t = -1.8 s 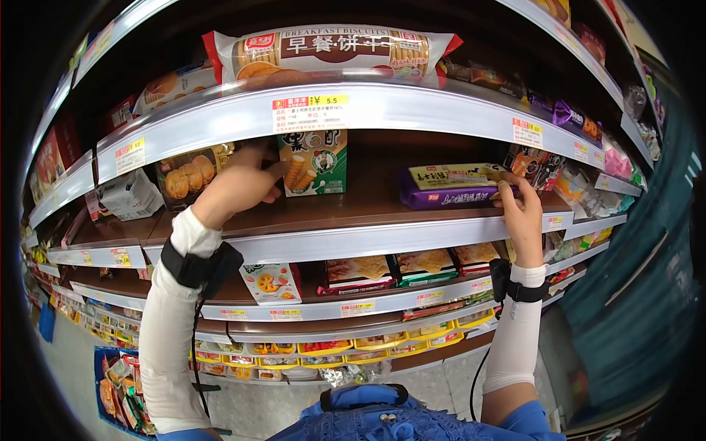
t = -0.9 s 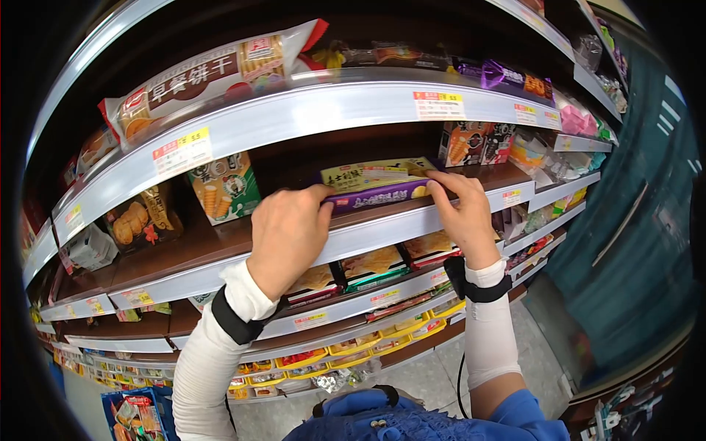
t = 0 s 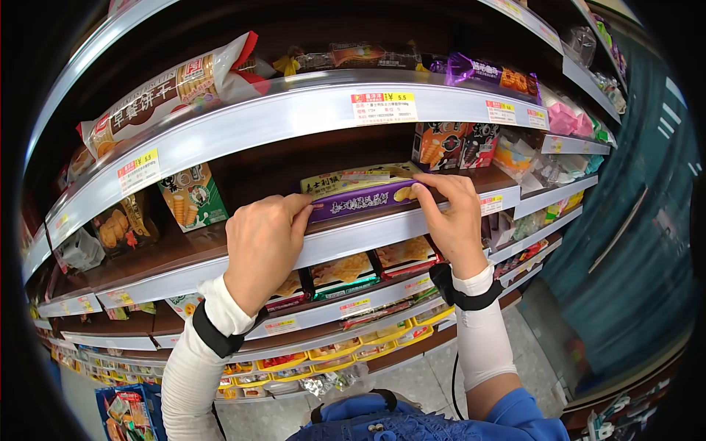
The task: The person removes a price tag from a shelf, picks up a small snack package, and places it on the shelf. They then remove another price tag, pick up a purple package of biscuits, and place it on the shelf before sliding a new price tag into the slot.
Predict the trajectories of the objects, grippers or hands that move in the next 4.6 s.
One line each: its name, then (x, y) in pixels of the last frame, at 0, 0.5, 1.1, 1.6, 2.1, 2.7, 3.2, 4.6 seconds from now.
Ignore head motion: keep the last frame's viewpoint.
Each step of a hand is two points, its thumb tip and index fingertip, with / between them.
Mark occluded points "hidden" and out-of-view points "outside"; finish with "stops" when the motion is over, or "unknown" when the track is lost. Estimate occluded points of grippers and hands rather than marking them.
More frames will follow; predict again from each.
purple and yellow biscuit package: (362, 192) (388, 197) (415, 209) (470, 213) (500, 215) (508, 229) (473, 216) (440, 221)
orange wafer roll box: (438, 146) (438, 146) (438, 146) (438, 146) (438, 146) (438, 145) (363, 156) (273, 163)
left hand: (305, 210)/(303, 203) (327, 222)/(330, 209) (358, 235)/(367, 222) (415, 225)/(417, 211) (421, 165)/(399, 151) (434, 147)/(414, 144) (348, 159)/(333, 152) (306, 194)/(309, 187)
right hand: (417, 190)/(419, 180) (450, 203)/(451, 190) (484, 208)/(479, 186) (523, 216)/(525, 195) (556, 229)/(558, 209) (562, 243)/(565, 224) (536, 227)/(539, 203) (506, 233)/(513, 206)

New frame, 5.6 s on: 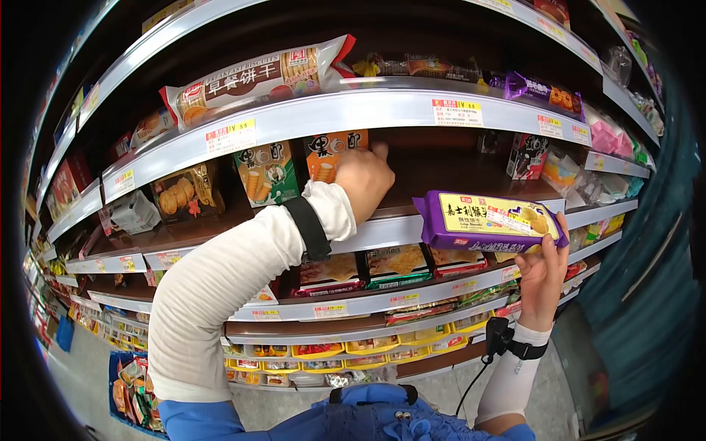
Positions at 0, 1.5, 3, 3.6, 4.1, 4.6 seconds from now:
purple and yellow biscuit package: (491, 223) (486, 182) (480, 183) (484, 183) stops
left hand: (359, 181)/(360, 180) (444, 173)/(439, 184) (449, 178)/(424, 178) (449, 181)/(432, 167) (451, 180)/(443, 170) (451, 182)/(443, 171)
right hand: (550, 235)/(556, 213) (533, 188)/(537, 172) (523, 187)/(518, 181) (526, 199)/(527, 180) (521, 211)/(524, 184) (522, 214)/(524, 185)

